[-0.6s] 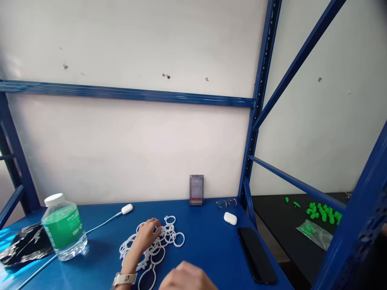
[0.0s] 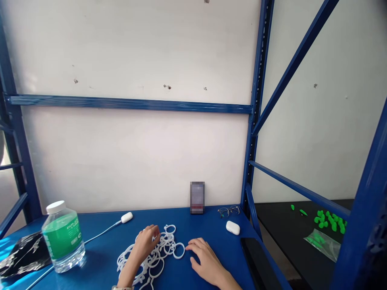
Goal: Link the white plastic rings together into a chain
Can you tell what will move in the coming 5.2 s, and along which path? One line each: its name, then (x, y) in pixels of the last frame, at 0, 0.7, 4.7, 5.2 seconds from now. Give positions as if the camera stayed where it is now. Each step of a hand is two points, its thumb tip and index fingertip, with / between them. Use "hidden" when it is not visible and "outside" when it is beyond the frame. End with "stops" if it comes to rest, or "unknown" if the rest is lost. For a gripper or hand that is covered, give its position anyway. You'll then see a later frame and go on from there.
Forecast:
white plastic ring: (178, 251) (174, 252) (195, 245) (195, 247)
left hand: (159, 232)/(159, 237) (165, 234)/(170, 227) unknown
right hand: (193, 257)/(183, 251) (180, 272)/(170, 258) (199, 228)/(192, 238) (197, 232)/(191, 241)

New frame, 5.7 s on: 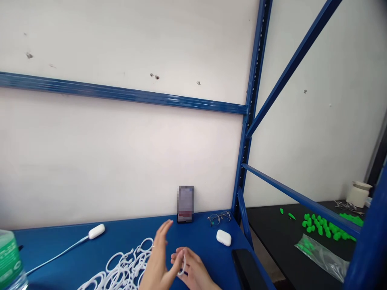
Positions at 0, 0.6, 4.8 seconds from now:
white plastic ring: (182, 263) (182, 263) outside
right hand: (186, 247)/(179, 252) (184, 250)/(179, 253) outside

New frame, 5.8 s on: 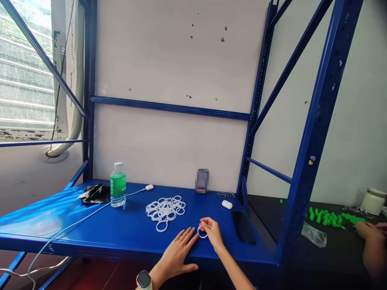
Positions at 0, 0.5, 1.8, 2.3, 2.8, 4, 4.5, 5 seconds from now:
white plastic ring: (203, 231) (198, 231) (197, 225) (202, 225) (206, 223) hidden hidden hidden
left hand: (197, 267)/(201, 234) (199, 244)/(200, 230) (197, 216)/(198, 226) (204, 232)/(203, 219) (203, 245)/(208, 230) (198, 248)/(201, 234) (199, 252)/(203, 240) (169, 235)/(170, 226)
right hand: (201, 220)/(200, 221) (202, 223)/(199, 222) (202, 223)/(199, 223) (204, 219)/(203, 223) (206, 218)/(202, 222) outside unknown

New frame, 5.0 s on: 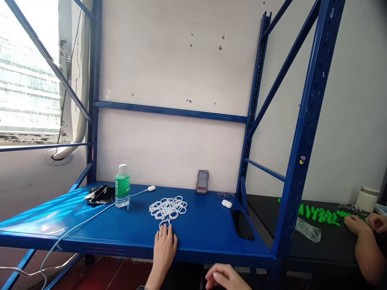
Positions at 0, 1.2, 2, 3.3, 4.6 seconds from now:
white plastic ring: (164, 225) (197, 227) (192, 225) (196, 221) (195, 225)
left hand: (172, 233)/(172, 225) (198, 228)/(196, 230) (194, 215)/(193, 225) (196, 214)/(192, 224) (194, 220)/(193, 230)

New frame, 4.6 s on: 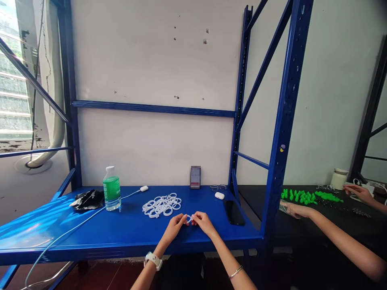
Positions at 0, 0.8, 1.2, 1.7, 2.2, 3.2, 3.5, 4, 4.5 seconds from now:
white plastic ring: (188, 219) (188, 226) (187, 227) (188, 228) (186, 229) (188, 227) (194, 214) stops
left hand: (188, 214)/(188, 224) (181, 244)/(188, 227) (180, 242)/(187, 227) (180, 242)/(188, 230) (180, 240)/(186, 229) (186, 236)/(188, 230) (197, 215)/(193, 221) (192, 208)/(187, 217) (193, 209)/(191, 213)
right hand: (191, 214)/(192, 222) (193, 221)/(194, 230) (192, 221)/(192, 231) (192, 222)/(191, 227) (190, 225)/(188, 228) (192, 222)/(191, 226) (195, 204)/(196, 209) (192, 208)/(192, 212) (191, 208)/(192, 212)

